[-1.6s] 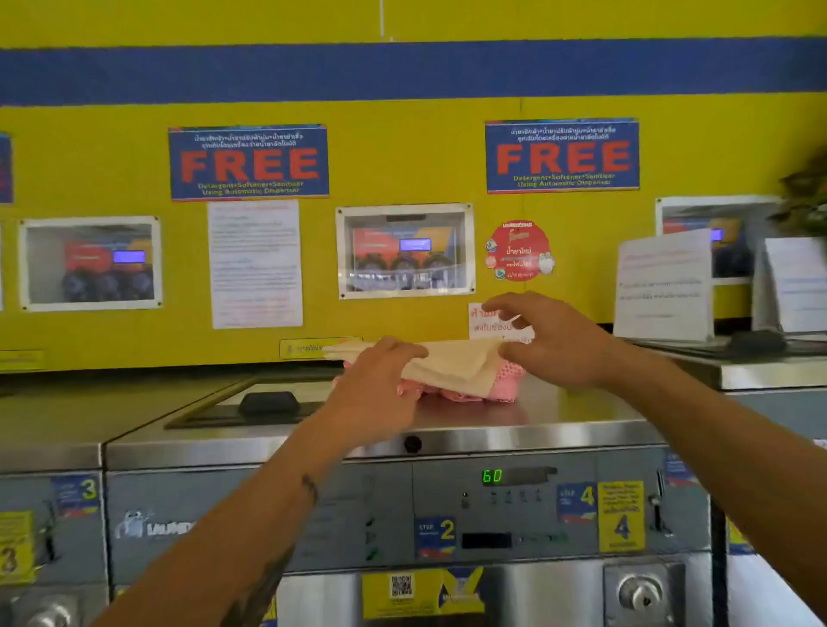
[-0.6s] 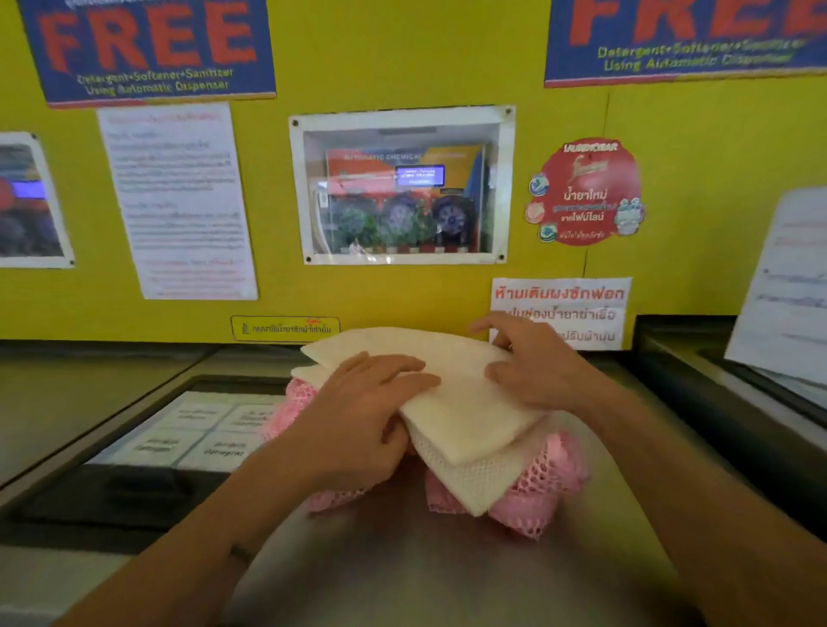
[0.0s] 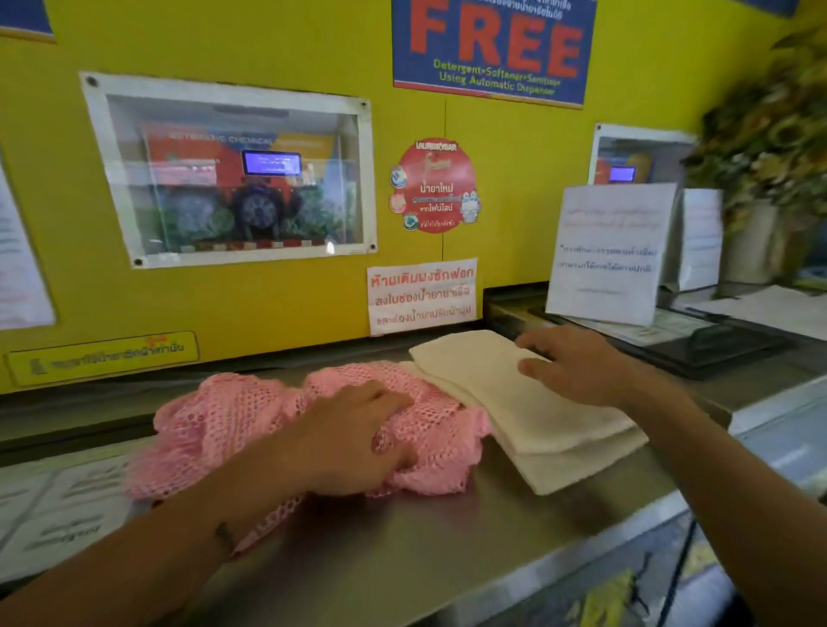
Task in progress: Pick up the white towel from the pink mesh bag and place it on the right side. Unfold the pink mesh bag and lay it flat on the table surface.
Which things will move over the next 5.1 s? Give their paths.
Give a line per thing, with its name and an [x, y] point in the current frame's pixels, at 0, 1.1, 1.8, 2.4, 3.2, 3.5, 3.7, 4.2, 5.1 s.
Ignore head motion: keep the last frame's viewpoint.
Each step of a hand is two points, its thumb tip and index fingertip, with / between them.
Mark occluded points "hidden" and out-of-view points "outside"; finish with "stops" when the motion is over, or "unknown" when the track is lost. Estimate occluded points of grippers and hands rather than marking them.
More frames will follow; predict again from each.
white folded towel: [530, 405] [503, 420] stops
pink mesh laundry bag: [233, 433] [304, 427] [343, 417] [223, 392] [201, 412] [196, 406] [200, 411] [235, 402] [175, 415]
pink mesh laundry bag: [420, 427] [410, 353] [507, 354] [448, 364] stops
left hand: [420, 450]/[417, 392] [343, 374]/[347, 339] [342, 417]/[361, 366] [212, 379]/[199, 352] [237, 422]/[230, 401] [188, 423]/[173, 411] [175, 395]/[182, 389] [253, 394]/[256, 364] [92, 409]/[101, 373]
right hand: [519, 363]/[511, 345] [426, 332]/[403, 305] [459, 375]/[445, 335] [252, 402]/[259, 348] [304, 413]/[290, 409] [325, 377]/[300, 362] [278, 429]/[253, 420] [328, 363]/[319, 378] [330, 410]/[288, 437]

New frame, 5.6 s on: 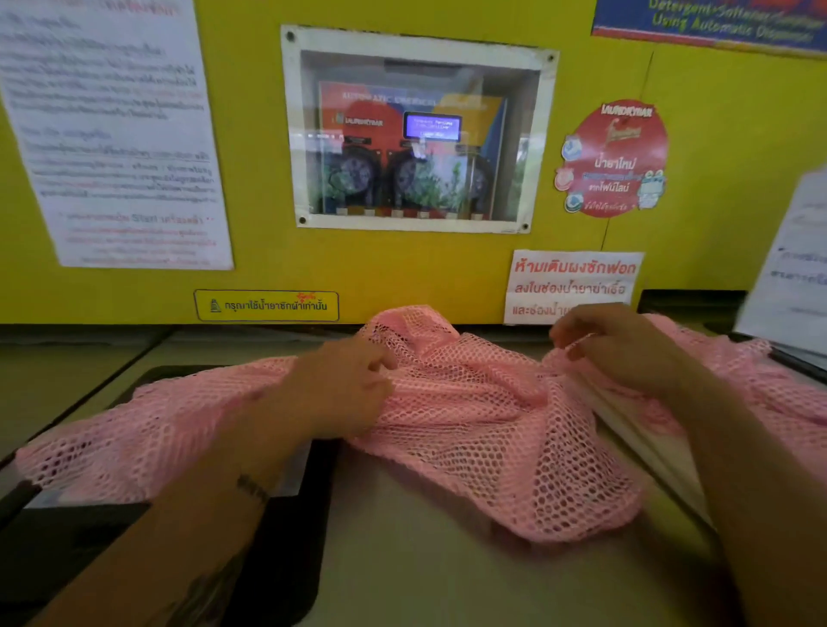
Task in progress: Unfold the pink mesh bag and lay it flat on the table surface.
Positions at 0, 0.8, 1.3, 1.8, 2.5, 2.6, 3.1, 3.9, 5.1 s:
pink mesh laundry bag: [420, 414] [387, 447] [342, 460] [351, 466] [326, 458] [334, 432] [304, 429] [253, 450] [285, 495]
left hand: [393, 383]/[402, 360] [433, 412]/[390, 365] [356, 426]/[364, 391] [370, 406]/[358, 370] [298, 385]/[287, 366] [302, 384]/[295, 363] [250, 439]/[264, 402] [182, 393]/[181, 398] [69, 442]/[61, 464]
right hand: [586, 350]/[555, 343] [482, 378]/[483, 388] [415, 392]/[399, 379] [427, 374]/[413, 356] [455, 420]/[460, 373] [476, 395]/[472, 345] [482, 536]/[420, 394] [303, 532]/[252, 575] [263, 476]/[270, 451]

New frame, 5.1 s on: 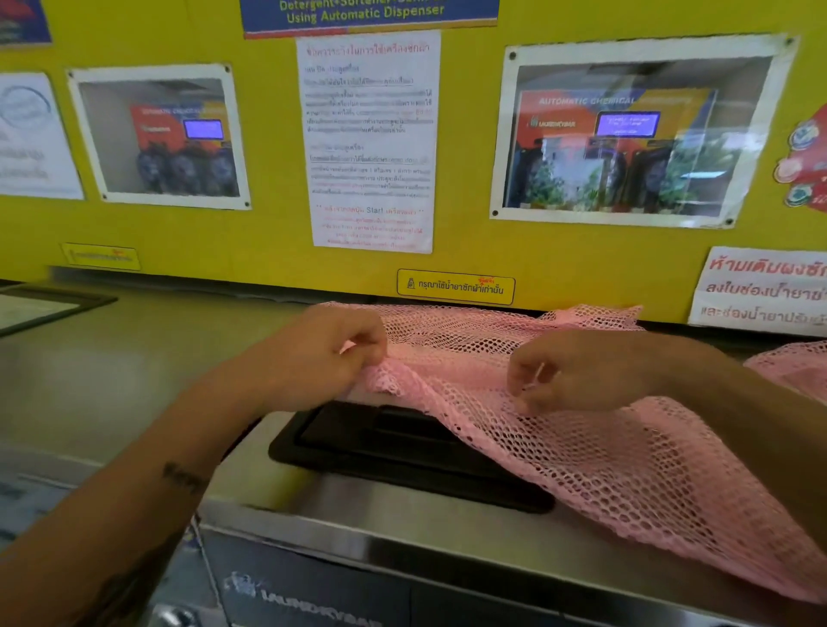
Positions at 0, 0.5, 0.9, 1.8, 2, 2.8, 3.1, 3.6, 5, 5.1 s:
pink mesh laundry bag: [523, 420] [507, 448] [501, 426] [522, 444] [502, 441] [462, 440] [473, 443] [511, 459] [497, 459] [503, 452]
left hand: [382, 353]/[380, 365] [335, 415]/[328, 435] [303, 389]/[315, 373] [303, 345]/[298, 328] [258, 354]/[255, 322] [380, 365]/[374, 338] [403, 374]/[385, 346] [490, 448]/[470, 388] [525, 346]/[498, 312] [554, 352]/[519, 316]
right hand: [502, 404]/[498, 390] [446, 446]/[414, 379] [425, 397]/[425, 371] [395, 441]/[382, 378] [408, 409]/[393, 366] [462, 397]/[448, 362] [533, 400]/[536, 362] [639, 466]/[627, 408] [667, 331]/[653, 312] [665, 330]/[655, 333]

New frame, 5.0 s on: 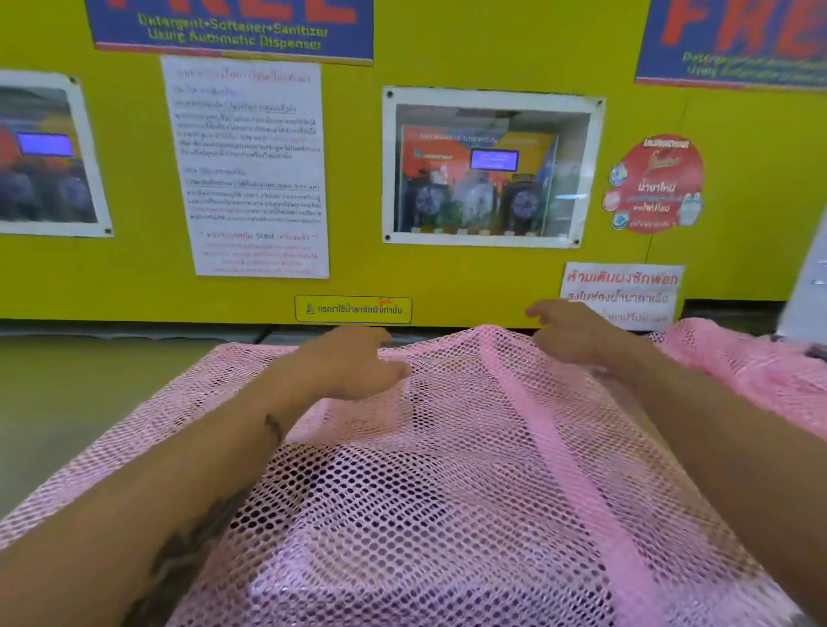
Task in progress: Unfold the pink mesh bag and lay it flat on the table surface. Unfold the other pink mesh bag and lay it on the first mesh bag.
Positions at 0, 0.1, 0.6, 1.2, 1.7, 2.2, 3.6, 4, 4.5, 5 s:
pink mesh laundry bag: [401, 478] [408, 469] [428, 445] [522, 463] stops
pink mesh laundry bag: [749, 368] [749, 368] [749, 368] [749, 368] [818, 388] [794, 360] [760, 364] [743, 362] [734, 362] [570, 344]
left hand: [418, 364]/[394, 333] [444, 367]/[415, 335] [450, 395]/[424, 364] [466, 381]/[445, 348] [658, 357]/[642, 332] [610, 269]/[627, 272] [654, 331]/[644, 336] [652, 355]/[645, 325] [626, 299]/[642, 298] [508, 201]/[516, 225]
right hand: [537, 337]/[527, 322] [537, 336]/[531, 339] [547, 332]/[554, 326] [572, 337]/[564, 320] [731, 359]/[708, 336] [726, 301]/[715, 304] [741, 355]/[723, 362] [746, 334]/[764, 322] [779, 371]/[761, 369] [566, 196]/[557, 188]

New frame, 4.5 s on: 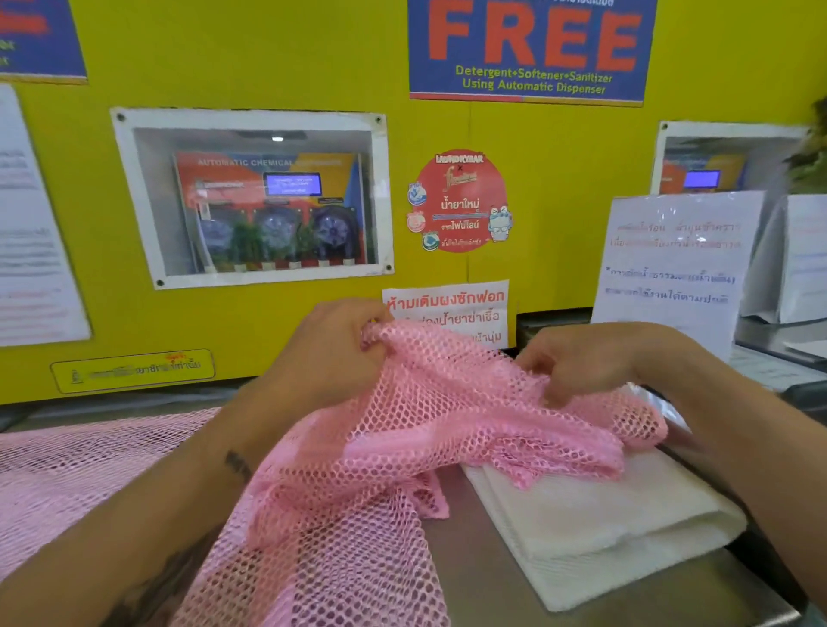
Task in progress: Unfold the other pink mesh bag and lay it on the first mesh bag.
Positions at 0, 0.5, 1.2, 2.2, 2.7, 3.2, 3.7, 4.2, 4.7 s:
pink mesh laundry bag: [439, 420] [1, 489] outside outside outside outside hidden outside outside
left hand: [385, 339]/[396, 338] [59, 262]/[78, 293] outside outside outside outside outside outside outside
right hand: [551, 400]/[534, 400] [328, 225]/[326, 215] [7, 404]/outside [103, 434]/[82, 430] [115, 449]/[75, 442] [150, 406]/[131, 409] [128, 371]/[132, 378] outside [149, 442]/[162, 436]

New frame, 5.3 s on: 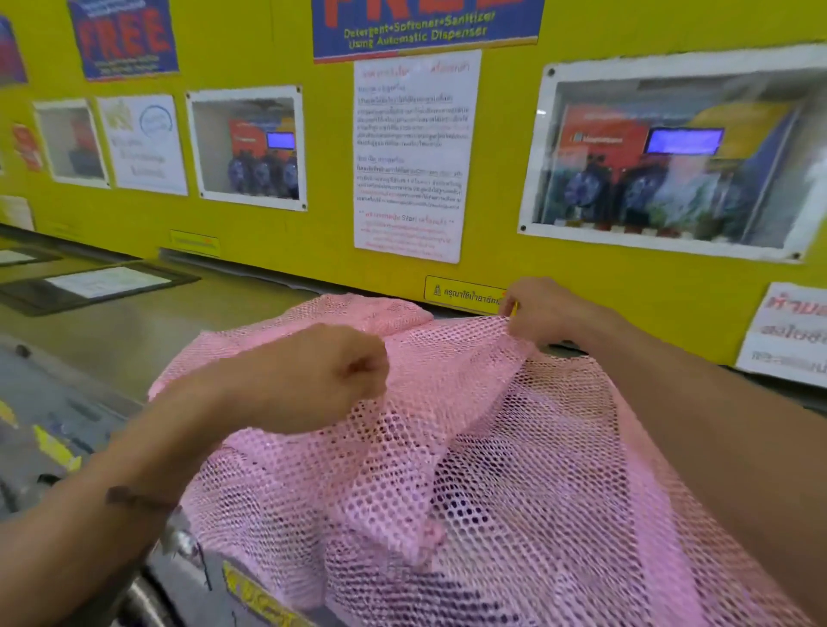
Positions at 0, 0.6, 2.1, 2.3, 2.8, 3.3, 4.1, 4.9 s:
pink mesh laundry bag: [362, 433] [576, 506] [415, 446] [349, 433] [288, 435] [341, 441] [465, 464] [472, 477]
left hand: [390, 373]/[382, 393] [712, 454]/[711, 474] [299, 394]/[317, 386] [213, 392]/[229, 392] [179, 398]/[188, 392] [237, 337]/[245, 332] [488, 398]/[491, 369] outside
right hand: [522, 319]/[506, 318] [714, 351]/[694, 354] [433, 317]/[416, 312] [396, 312]/[378, 297] [341, 301]/[339, 307] [361, 311]/[358, 309] [648, 361]/[632, 349] [729, 429]/[662, 406]

